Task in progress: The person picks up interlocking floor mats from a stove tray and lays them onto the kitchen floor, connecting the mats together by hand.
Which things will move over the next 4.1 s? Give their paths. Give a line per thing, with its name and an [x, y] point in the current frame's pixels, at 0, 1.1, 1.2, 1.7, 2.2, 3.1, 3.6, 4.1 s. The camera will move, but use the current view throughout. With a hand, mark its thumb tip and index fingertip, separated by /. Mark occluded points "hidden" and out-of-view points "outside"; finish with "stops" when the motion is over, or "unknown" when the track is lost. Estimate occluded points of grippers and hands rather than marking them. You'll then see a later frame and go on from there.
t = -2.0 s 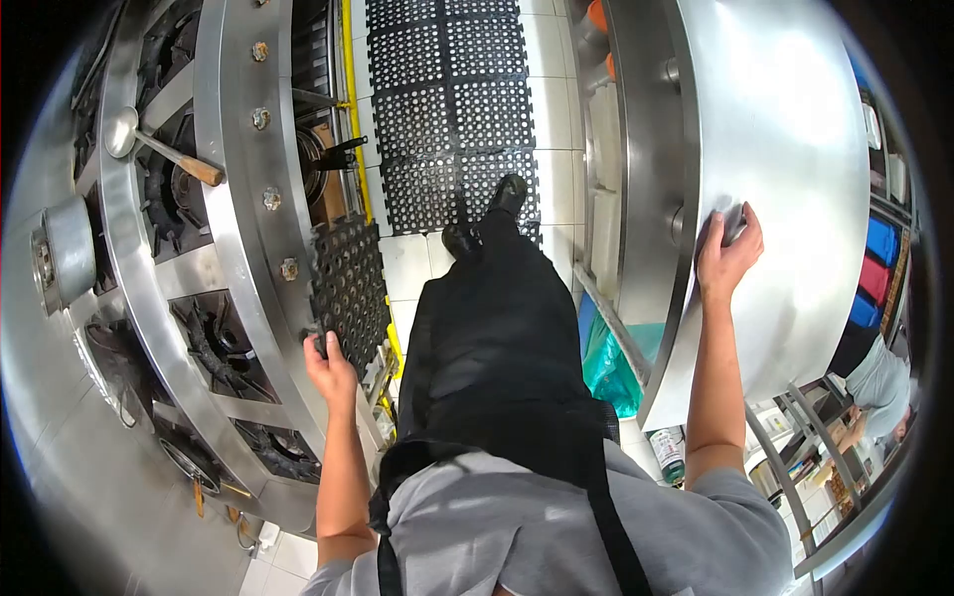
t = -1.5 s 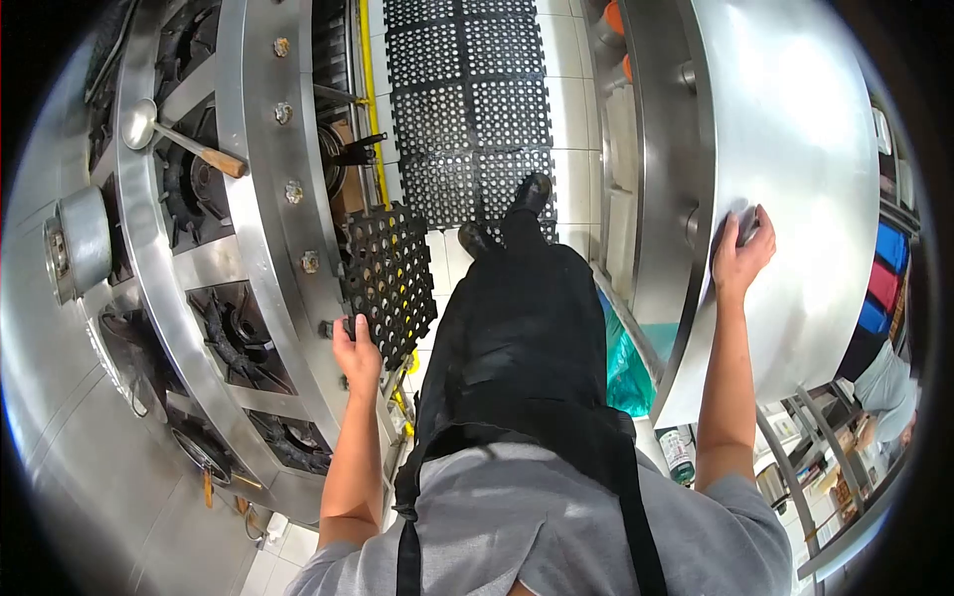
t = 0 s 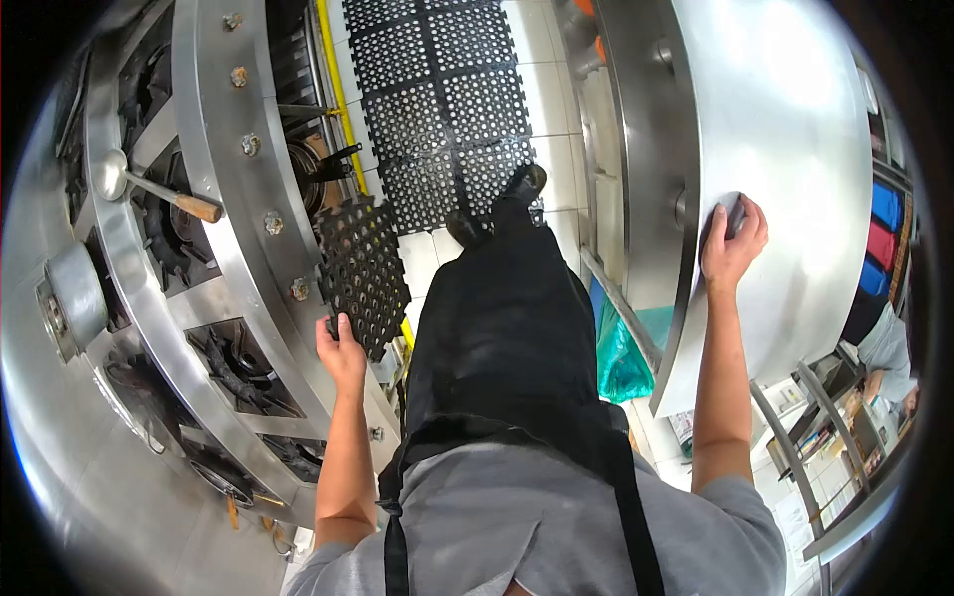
black perforated interlocking mat: [364, 274] [386, 239] [389, 237] [392, 244] [457, 309] [459, 342] [489, 351] [502, 378]
left hand: [343, 315]/[343, 315] [366, 268]/[366, 271] [367, 266]/[367, 268] [368, 280]/[367, 279] [441, 349]/[429, 341] [463, 383]/[455, 368] [462, 390]/[459, 377] [461, 406]/[470, 386]
right hand: [721, 208]/[744, 195] [722, 205]/[745, 190] [722, 205]/[745, 190] [722, 208]/[745, 197] [718, 217]/[743, 203] [706, 212]/[743, 205] [720, 235]/[746, 241] [545, 389]/[547, 367]

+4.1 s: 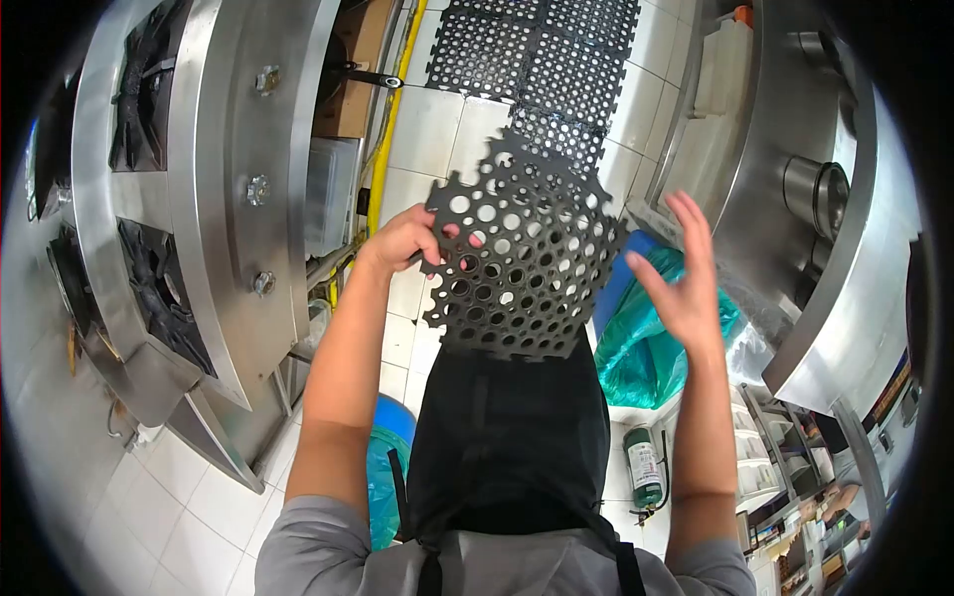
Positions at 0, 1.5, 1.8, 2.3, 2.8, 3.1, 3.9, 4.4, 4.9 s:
black perforated interlocking mat: [522, 249] [463, 160] [456, 149] [447, 137] [447, 140] [449, 139] [447, 129] stops
left hand: [432, 258]/[464, 228] [437, 203]/[435, 200] [429, 180]/[428, 177] [421, 163]/[418, 161] [424, 168]/[423, 169] [428, 168]/[427, 169] [436, 174]/[435, 178] [431, 212]/[426, 206] [141, 301]/[107, 266]
right hand: [638, 258]/[670, 202] [515, 154]/[509, 159] [508, 147]/[502, 152] [493, 134]/[485, 142] [493, 138]/[485, 146] [497, 138]/[489, 145] [507, 170]/[515, 179] [581, 197]/[589, 191] unknown

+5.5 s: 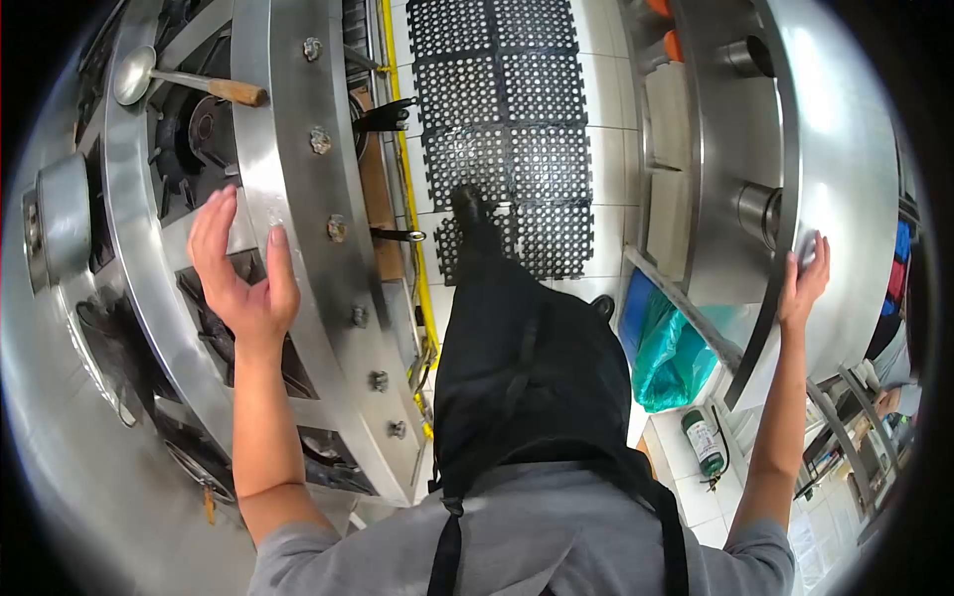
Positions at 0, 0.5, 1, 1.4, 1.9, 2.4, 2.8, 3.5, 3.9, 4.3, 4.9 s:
left hand: [271, 227]/[232, 196] [300, 163]/[261, 124] [326, 185]/[299, 149] [327, 180]/[302, 145] [314, 173]/[274, 147] [294, 197]/[255, 188] [330, 320]/[287, 320] [334, 303]/[289, 290] [324, 296]/[279, 294] [323, 299]/[279, 301] [321, 300]/[279, 303]
right hand: [794, 253]/[820, 232] [801, 249]/[829, 234] [803, 251]/[829, 239] [804, 249]/[830, 238] [801, 249]/[823, 234] [801, 254]/[829, 245] [800, 263]/[832, 255] [802, 253]/[825, 241] stops

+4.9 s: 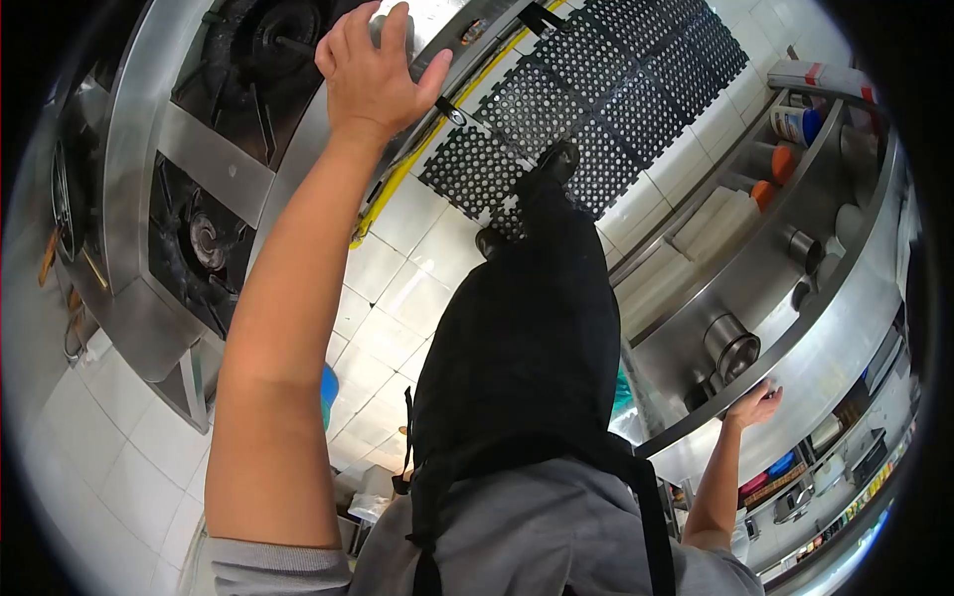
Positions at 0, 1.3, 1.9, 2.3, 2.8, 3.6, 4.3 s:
left hand: [447, 55]/[417, 7] [468, 36]/outside [507, 15]/outside [567, 97]/[565, 61] [498, 150]/[483, 157] [667, 61]/[654, 70] unknown
right hand: [768, 378]/[781, 386] [776, 401]/[792, 411] [621, 377]/[631, 373] [674, 332]/[669, 331] [757, 245]/[753, 242] [820, 75]/[816, 78] [836, 62]/[836, 67]

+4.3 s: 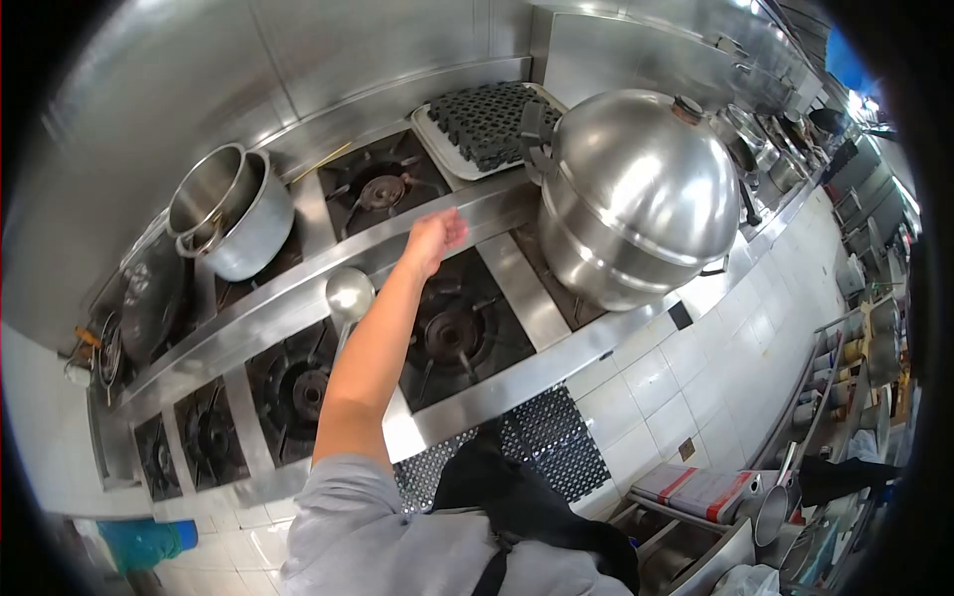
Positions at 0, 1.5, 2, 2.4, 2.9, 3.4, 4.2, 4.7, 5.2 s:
rectangular metal tray: [489, 130] [448, 275] [470, 358] [456, 376] [427, 371] [427, 371] [427, 371] [427, 371] hidden
black perforated interlocking mat: [493, 122] [456, 248] [476, 342] [464, 368] [452, 369] [449, 379] outside outside outside
black perforated interlocking mat: hidden hidden hidden hidden hidden hidden [335, 562] outside outside
left hand: [454, 209]/[459, 214] [481, 362]/[482, 362] [515, 446]/[515, 443] [442, 479]/[442, 481] [438, 439]/[425, 431] [379, 427]/[406, 419] outside outside outside
right hand: [612, 535]/[611, 539] [651, 485]/[649, 484] [669, 469]/[667, 469] [611, 426]/[609, 420] [517, 334]/[532, 307] [509, 341]/[524, 331] [322, 587]/[310, 578] [226, 582]/[224, 577] [178, 586]/[179, 582]

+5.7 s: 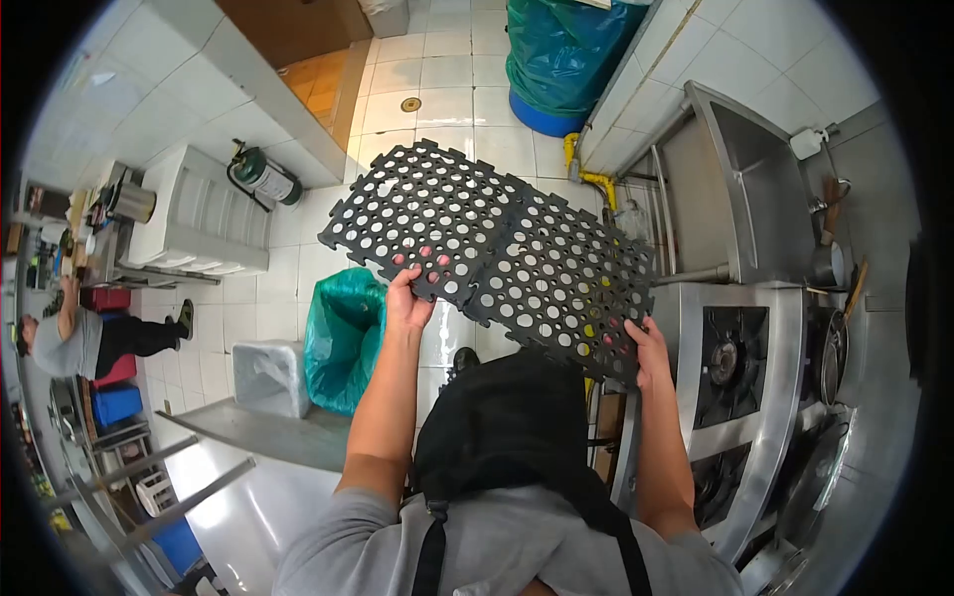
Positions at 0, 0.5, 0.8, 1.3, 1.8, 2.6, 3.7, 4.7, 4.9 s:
black perforated interlocking mat: [566, 283] [547, 225] [543, 221] [536, 206] [536, 206] [536, 206] [533, 195] [539, 153] [539, 153]
black perforated interlocking mat: [422, 221] [446, 212] [459, 214] [471, 210] stops
left hand: [419, 270]/[403, 254] [459, 218]/[448, 211] [470, 219]/[461, 213] [477, 257]/[476, 266] [406, 225]/[404, 230] [514, 198]/[513, 197] [507, 190]/[507, 191] [503, 169]/[504, 167] [474, 123]/[476, 124]
right hand: [628, 319]/[628, 313] [585, 235]/[588, 235] [573, 227]/[579, 229] [557, 240]/[574, 234] [562, 253]/[572, 253] [529, 239]/[521, 255] [518, 225]/[523, 231] [549, 222]/[553, 230] [589, 208]/[591, 216]

